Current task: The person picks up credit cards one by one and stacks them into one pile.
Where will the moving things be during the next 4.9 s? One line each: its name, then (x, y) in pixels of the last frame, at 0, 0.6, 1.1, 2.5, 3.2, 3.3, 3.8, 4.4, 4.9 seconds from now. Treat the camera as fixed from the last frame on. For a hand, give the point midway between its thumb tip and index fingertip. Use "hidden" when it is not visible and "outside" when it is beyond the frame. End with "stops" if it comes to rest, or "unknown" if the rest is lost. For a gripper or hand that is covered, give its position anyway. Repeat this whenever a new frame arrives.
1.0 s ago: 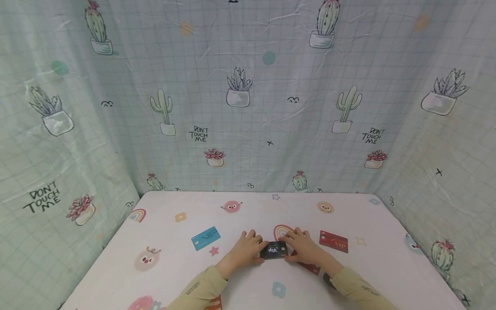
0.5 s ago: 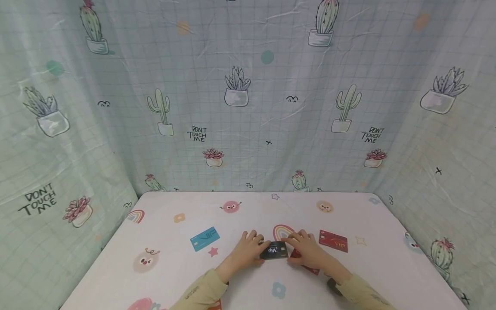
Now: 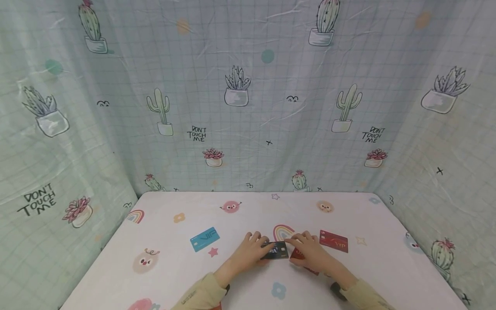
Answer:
left hand: (271, 254) (282, 260) (294, 260) (302, 257) stops
right hand: (286, 252) (295, 255) (308, 260) (313, 268) stops

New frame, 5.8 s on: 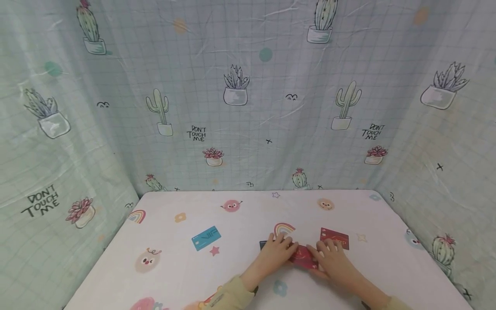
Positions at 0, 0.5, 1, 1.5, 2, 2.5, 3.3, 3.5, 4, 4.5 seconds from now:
red VIP credit card: (304, 257) (297, 254) (286, 252) (277, 252) stops
left hand: (294, 254) (288, 253) (276, 252) (265, 254) stops
right hand: (307, 261) (302, 257) (291, 255) (283, 254) (282, 249) stops

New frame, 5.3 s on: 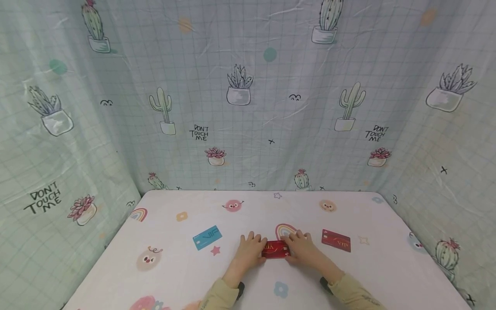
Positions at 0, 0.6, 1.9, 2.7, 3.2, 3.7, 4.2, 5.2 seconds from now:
left hand: (265, 252) (265, 253) (238, 251) (209, 254) (199, 248) stops
right hand: (281, 250) (282, 251) (260, 249) (241, 246) (228, 243) (219, 240) (212, 236) (211, 239)

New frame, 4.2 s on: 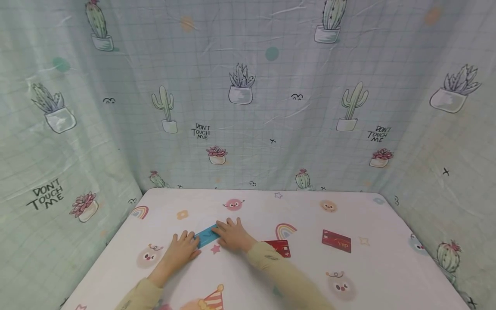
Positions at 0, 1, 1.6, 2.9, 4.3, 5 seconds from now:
blue VIP credit card: (206, 237) (207, 238) (207, 238) (209, 237) (214, 241) (223, 242)
left hand: (197, 246) (198, 248) (200, 242) (204, 239) (209, 243) (216, 244)
right hand: (213, 235) (212, 237) (211, 238) (212, 237) (218, 240) (225, 242)

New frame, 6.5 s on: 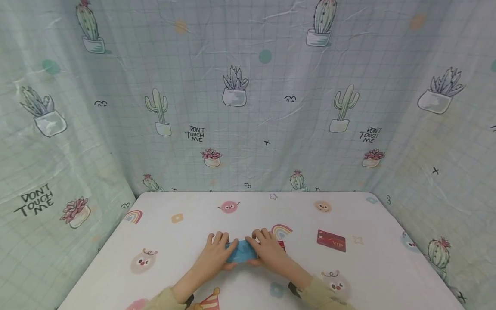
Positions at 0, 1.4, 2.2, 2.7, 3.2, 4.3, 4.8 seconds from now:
blue VIP credit card: (243, 251) (262, 250) (269, 247) stops
left hand: (235, 254) (251, 251) (258, 249) (260, 250) stops
right hand: (244, 252) (271, 251) (277, 246) (278, 247) stops

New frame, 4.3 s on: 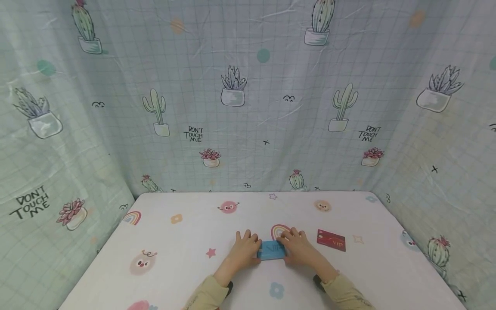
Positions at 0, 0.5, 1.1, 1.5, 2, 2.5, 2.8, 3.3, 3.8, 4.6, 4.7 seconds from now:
left hand: (259, 253) (259, 253) (260, 253) (261, 252) (262, 252) (275, 252) (284, 252) (301, 247) (314, 240) (323, 238) (323, 239)
right hand: (278, 251) (278, 251) (279, 251) (279, 251) (282, 252) (293, 253) (302, 255) (322, 252) (337, 249) (341, 245) (341, 245)

